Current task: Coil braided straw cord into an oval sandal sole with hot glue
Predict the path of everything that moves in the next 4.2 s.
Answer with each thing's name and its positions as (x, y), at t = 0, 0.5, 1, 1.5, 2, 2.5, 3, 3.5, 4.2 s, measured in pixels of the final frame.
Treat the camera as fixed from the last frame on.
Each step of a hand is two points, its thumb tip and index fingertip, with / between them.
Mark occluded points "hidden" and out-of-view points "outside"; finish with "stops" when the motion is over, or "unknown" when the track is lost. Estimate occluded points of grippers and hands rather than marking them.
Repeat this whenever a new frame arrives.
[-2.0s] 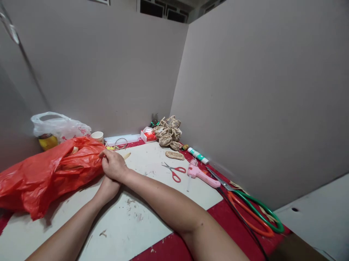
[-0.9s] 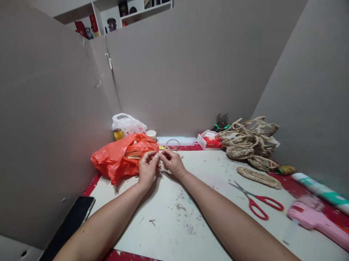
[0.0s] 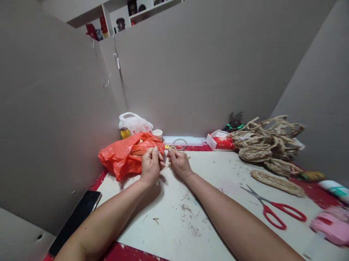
red plastic bag of husks: (129, 154) (136, 151) (135, 152) (134, 153) (134, 155) (135, 154) (132, 156) (136, 159) (137, 157)
narrow dried husk strip: (166, 166) (170, 165) (179, 161) (180, 157) (181, 160) (168, 169) (153, 159) (173, 151) (169, 153)
left hand: (157, 146)/(159, 157) (140, 153)/(138, 156) (140, 158)/(138, 154) (137, 147)/(136, 148) (134, 145)/(135, 148) (137, 155)/(138, 156) (143, 171)/(146, 166) (134, 149)/(136, 150) (137, 140)/(133, 142)
right hand: (168, 149)/(167, 158) (170, 154)/(172, 154) (176, 147)/(178, 142) (178, 142)/(178, 153) (173, 146)/(174, 146) (163, 153)/(160, 158) (152, 162)/(149, 145) (165, 152)/(162, 152) (161, 153)/(160, 154)

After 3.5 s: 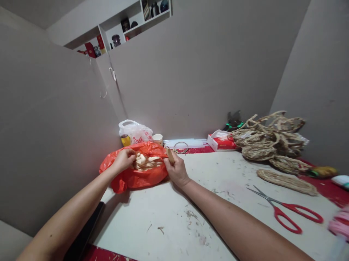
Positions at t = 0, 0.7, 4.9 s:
red plastic bag of husks: (137, 167) (139, 164) (145, 159)
narrow dried husk strip: (170, 157) (167, 158) (167, 184)
left hand: (135, 156)/(138, 157) (137, 147)/(133, 150) (142, 165)/(140, 150)
right hand: (166, 157)/(163, 157) (162, 159)/(161, 160) (155, 157)/(155, 156)

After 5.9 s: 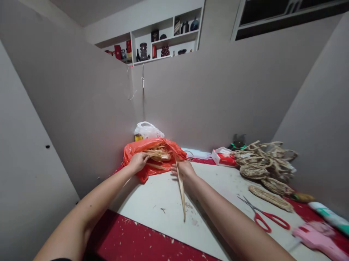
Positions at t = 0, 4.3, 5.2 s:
narrow dried husk strip: hidden (200, 243) (198, 234)

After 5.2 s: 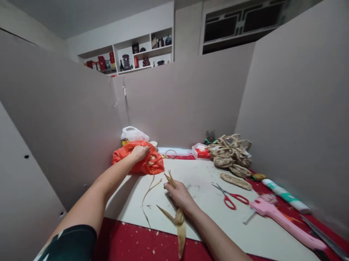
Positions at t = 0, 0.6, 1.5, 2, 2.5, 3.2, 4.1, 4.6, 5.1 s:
narrow dried husk strip: (181, 225) (182, 224) (185, 222) (189, 237) (182, 223) (193, 225) (175, 241) stops
wide dried husk leaf: (177, 215) (181, 214) (180, 211) (178, 215) (166, 200) (172, 200) (152, 208) (154, 209) (155, 209)
left hand: (151, 150)/(150, 147) (143, 162)/(141, 160) (150, 176)/(148, 175) (169, 181)/(167, 185) (155, 178)/(156, 178) (156, 179)/(158, 180) (163, 185)/(162, 183) (164, 188)/(163, 184) (165, 189)/(163, 185)
right hand: (165, 184)/(168, 189) (169, 181)/(171, 185) (171, 177)/(173, 180) (159, 190)/(164, 194) (163, 188)/(165, 195) (164, 187)/(167, 189) (160, 186)/(164, 190) (162, 185)/(166, 188) (162, 188)/(167, 190)

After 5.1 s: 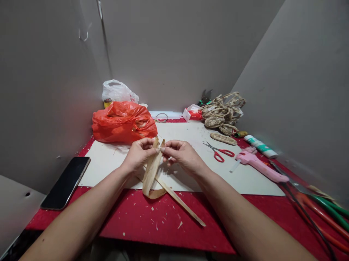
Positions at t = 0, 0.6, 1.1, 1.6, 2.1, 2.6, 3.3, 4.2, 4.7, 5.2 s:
wide dried husk leaf: (151, 173) (150, 172) (154, 158) (114, 169) (147, 171) (156, 171) (160, 175) (156, 169) (167, 158) (140, 141)
thin split husk strands: hidden hidden hidden (297, 124) (178, 172) (180, 175) (180, 176) (181, 180) (180, 168) (284, 116)
left hand: (164, 151)/(160, 146) (162, 151)/(155, 145) (143, 139)/(138, 134) (137, 135)/(133, 130) (161, 148)/(155, 147) (157, 145)/(156, 142) (164, 154)/(161, 147) (165, 154)/(161, 147) (157, 143)/(151, 136) (130, 126)/(126, 121)
right hand: (159, 150)/(163, 152) (157, 153)/(163, 155) (179, 134)/(183, 137) (258, 107)/(259, 123) (154, 152)/(160, 159) (158, 151)/(163, 154) (159, 151)/(163, 153) (163, 152)/(168, 154) (174, 136)/(178, 140) (250, 108)/(257, 112)

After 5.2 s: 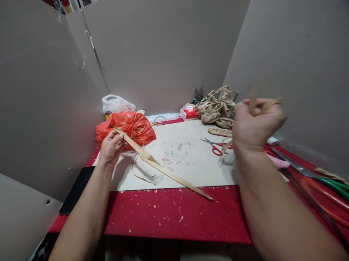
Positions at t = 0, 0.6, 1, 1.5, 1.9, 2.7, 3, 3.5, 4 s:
wide dried husk leaf: (136, 146) (156, 165) (154, 165) (153, 165) (153, 164) (155, 165) (131, 138) (120, 143) (151, 159)
thin split husk strands: (254, 107) (175, 174) (174, 173) (175, 174) (176, 175) (177, 182) (171, 146) (188, 147) (163, 166)
left hand: (125, 135)/(122, 131) (152, 148)/(149, 149) (151, 153)/(150, 152) (154, 151)/(152, 153) (155, 152)/(151, 153) (157, 154)/(152, 155) (129, 136)/(127, 136) (120, 132)/(118, 134) (151, 146)/(151, 144)
right hand: (226, 104)/(232, 107) (150, 155)/(156, 157) (152, 151)/(156, 154) (152, 152)/(156, 155) (153, 153)/(156, 155) (158, 153)/(162, 154) (169, 143)/(170, 144) (178, 130)/(179, 131) (152, 146)/(154, 152)

